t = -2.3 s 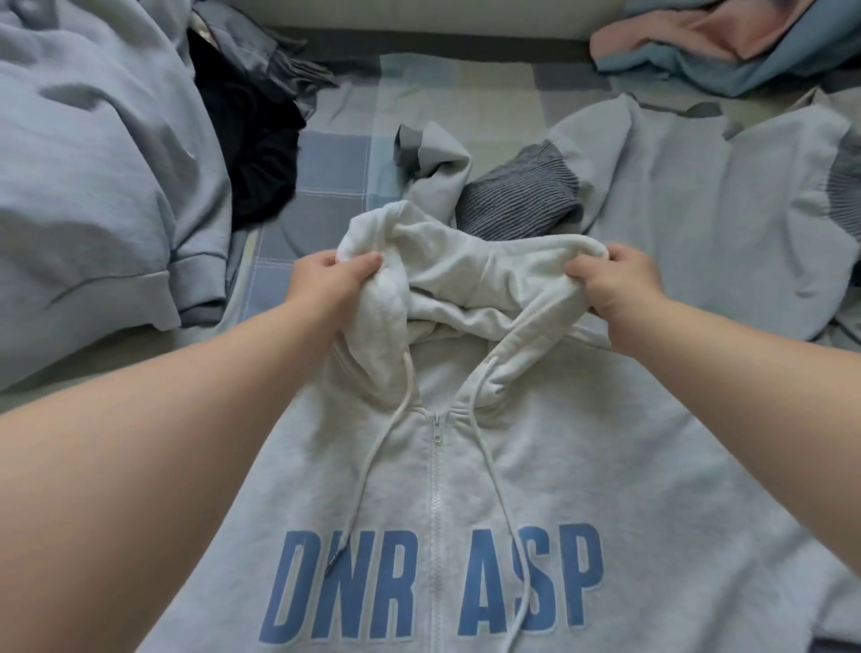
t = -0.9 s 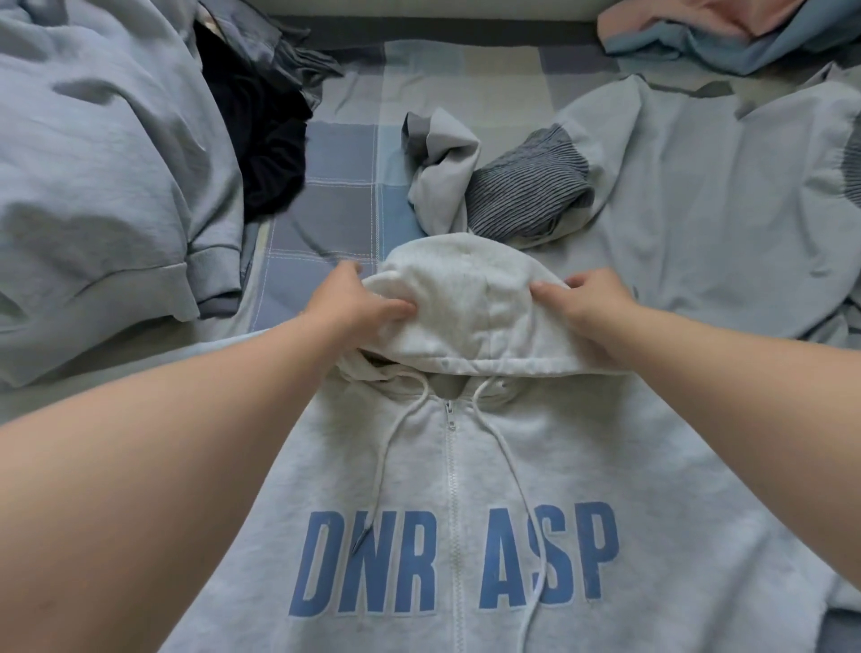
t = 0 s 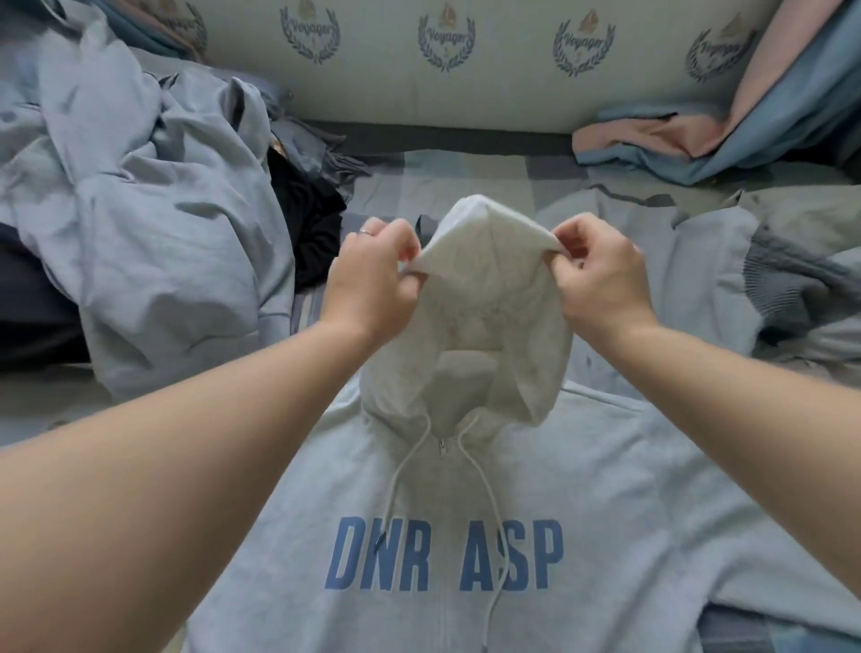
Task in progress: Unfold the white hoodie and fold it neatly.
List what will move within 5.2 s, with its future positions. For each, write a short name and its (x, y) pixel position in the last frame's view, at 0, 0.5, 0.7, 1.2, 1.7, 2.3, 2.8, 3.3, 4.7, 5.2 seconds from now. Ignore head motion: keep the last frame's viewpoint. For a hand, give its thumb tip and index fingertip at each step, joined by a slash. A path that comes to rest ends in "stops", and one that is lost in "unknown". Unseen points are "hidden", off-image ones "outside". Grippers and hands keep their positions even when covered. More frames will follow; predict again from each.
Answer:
white zip hoodie with blue letters: (444, 552) (454, 594) (456, 604) (455, 628) (449, 620) (389, 548) (389, 548) (654, 593) (81, 548) (41, 518)
left hand: (416, 269)/(414, 265) (404, 505)/(404, 487) (443, 476)/(439, 427) (437, 547)/(426, 456) (436, 612)/(421, 517) outside outside outside outside outside
right hand: (554, 249)/(550, 251) (498, 513)/(490, 480) (460, 481)/(466, 424) (461, 543)/(479, 454) (469, 588)/(493, 514) outside outside outside outside outside

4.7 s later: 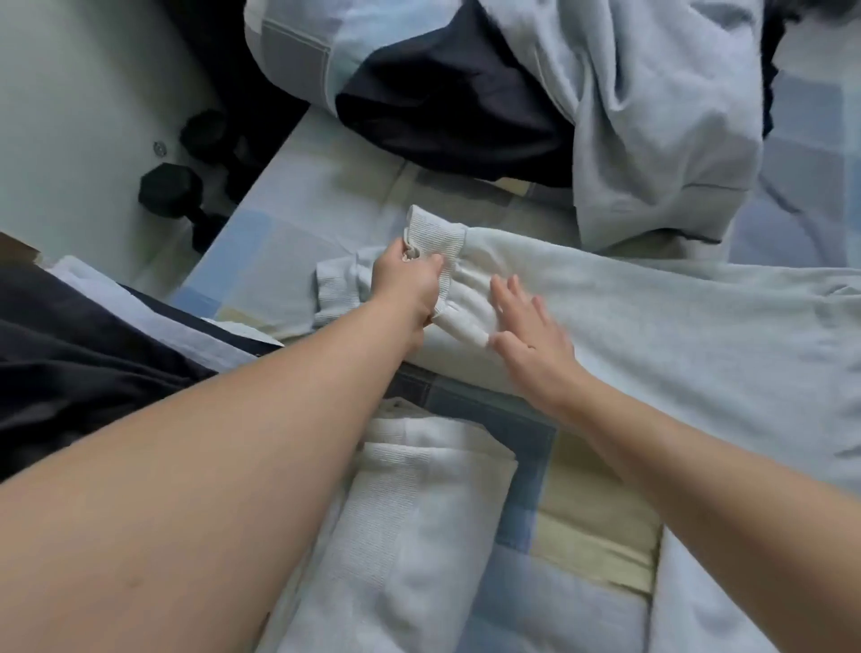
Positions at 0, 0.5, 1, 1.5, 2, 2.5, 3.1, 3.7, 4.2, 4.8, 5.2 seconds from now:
white zip hoodie with blue letters: (740, 370) (625, 328) (761, 445) (786, 455) (776, 421) (776, 425) (769, 465) (813, 486) (850, 558) outside outside
left hand: (438, 263)/(442, 251) (347, 263)/(332, 256) (520, 279)/(514, 247) (584, 278)/(559, 274) (530, 245)/(513, 258) (523, 257)/(507, 263) (755, 382)/(750, 326) (763, 518)/(714, 446) outside outside outside
right hand: (497, 338)/(490, 274) (392, 328)/(387, 284) (666, 327)/(677, 280) (762, 308)/(773, 283) (765, 250)/(763, 259) (745, 292)/(748, 257) (799, 332)/(823, 275) outside/(842, 495) outside outside outside

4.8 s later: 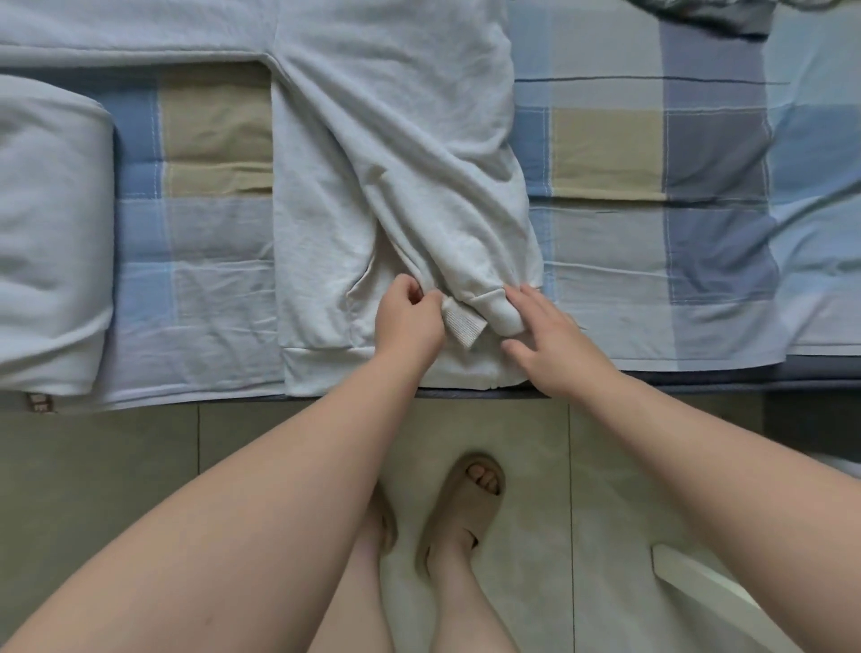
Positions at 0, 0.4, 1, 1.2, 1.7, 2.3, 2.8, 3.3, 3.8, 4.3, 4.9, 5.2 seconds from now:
white zip hoodie with blue letters: (390, 108) (387, 93) (363, 91) (359, 102) (355, 104) (359, 118) (331, 34) outside outside outside outside outside
left hand: (431, 294)/(419, 302) (343, 304)/(330, 327) (254, 317)/(263, 330) (258, 357)/(257, 366) (251, 289)/(251, 300) (340, 358)/(317, 292) (282, 361)/(282, 307) (8, 35)/outside outside outside outside outside
right hand: (504, 340)/(505, 284) (485, 365)/(469, 303) (462, 354)/(465, 353) (458, 374)/(453, 377) (421, 378)/(402, 322) (394, 371)/(397, 312) (409, 320)/(399, 275) (206, 103)/(161, 4) outside outside outside outside

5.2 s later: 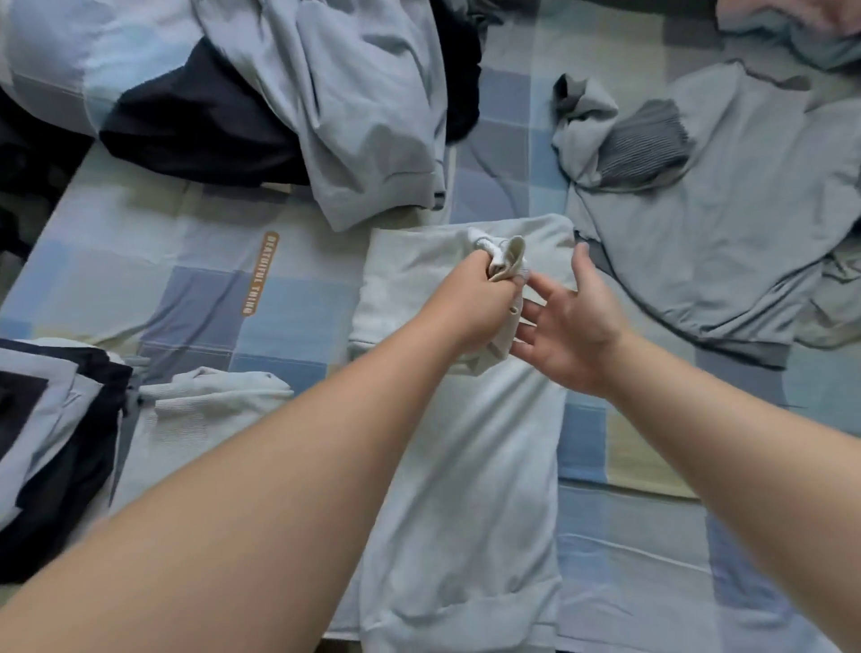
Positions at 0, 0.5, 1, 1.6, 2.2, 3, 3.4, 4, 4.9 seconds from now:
white zip hoodie with blue letters: (464, 397) (523, 345) (493, 396) (487, 390) (484, 405) (478, 455) (482, 468) outside (475, 504)
left hand: (524, 273)/(516, 280) (688, 296)/(689, 296) (450, 296)/(428, 273) (483, 326)/(484, 294) (450, 486)/(445, 443) (404, 578)/(384, 560) (395, 600)/(388, 593) outside (409, 412)/(418, 421)
right hand: (576, 243)/(501, 266) (760, 275)/(670, 286) (532, 325)/(536, 286) (502, 335)/(508, 296) (510, 477)/(524, 435) (518, 573)/(541, 563) (522, 614)/(536, 606) outside (588, 442)/(584, 448)

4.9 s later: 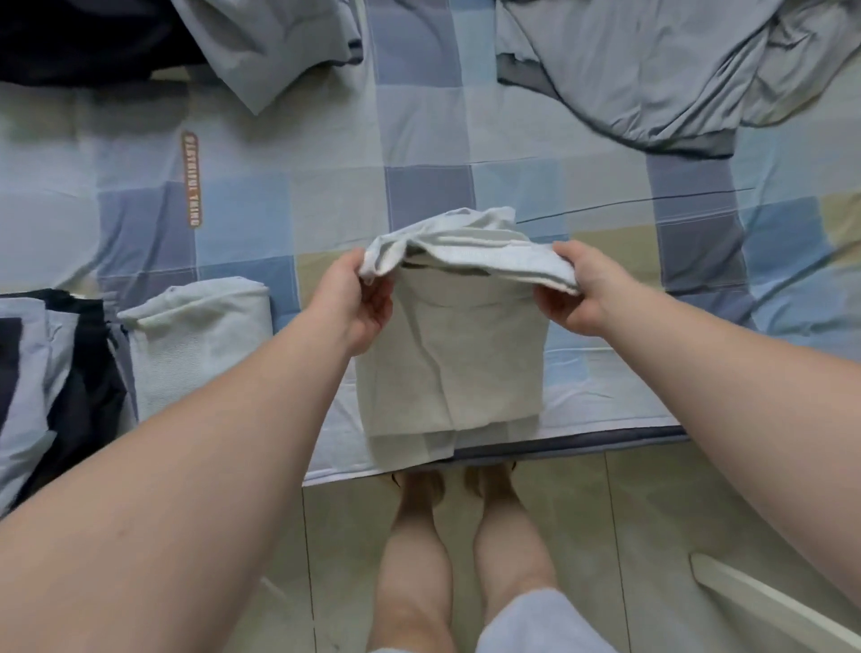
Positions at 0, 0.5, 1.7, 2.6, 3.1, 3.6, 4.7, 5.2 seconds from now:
white zip hoodie with blue letters: (455, 330) (451, 321) (455, 331) (150, 189) outside (30, 201) (55, 209) (33, 190)
left hand: (373, 259)/(382, 262) (440, 293)/(424, 256) (405, 316)/(392, 321) outside/(13, 142) outside outside (31, 189)/(19, 153) (65, 197)/(54, 172)
right hand: (543, 247)/(539, 253) (469, 279)/(478, 240) (496, 305)/(504, 310) (206, 90)/(233, 124) outside/(46, 124) (72, 225)/(119, 229) (45, 212)/(49, 156) (144, 192)/(168, 178)

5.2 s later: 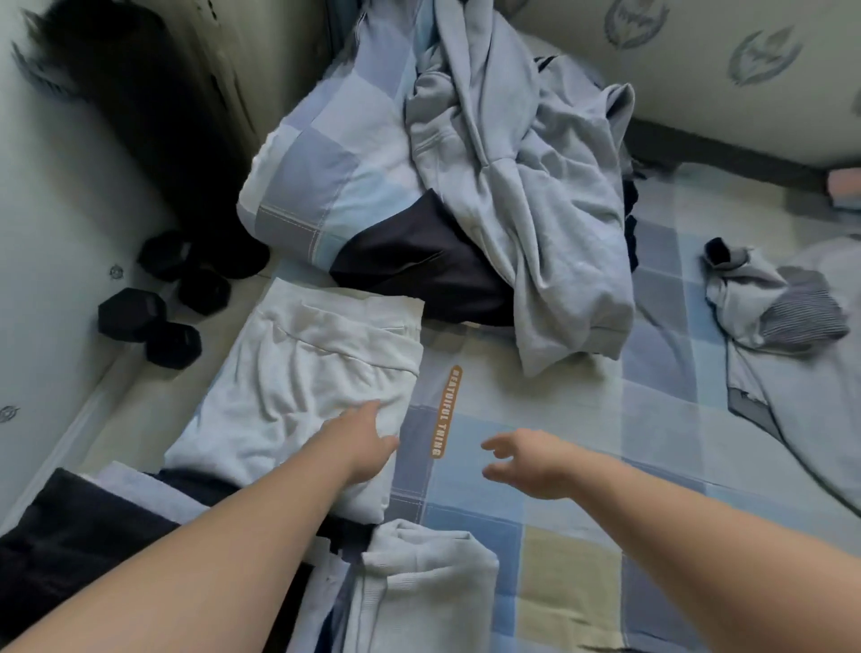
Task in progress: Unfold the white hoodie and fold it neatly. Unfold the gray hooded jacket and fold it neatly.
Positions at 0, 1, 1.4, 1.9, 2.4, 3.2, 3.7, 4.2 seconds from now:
gray hooded jacket: (538, 175) (576, 274) (637, 268) hidden hidden hidden hidden hidden
left hand: (396, 436)/(378, 395) (546, 348)/(543, 354) (604, 385)/(608, 387) outside unknown
right hand: (481, 468)/(481, 441) (585, 371)/(598, 321) (606, 399)/(620, 344) outside unknown

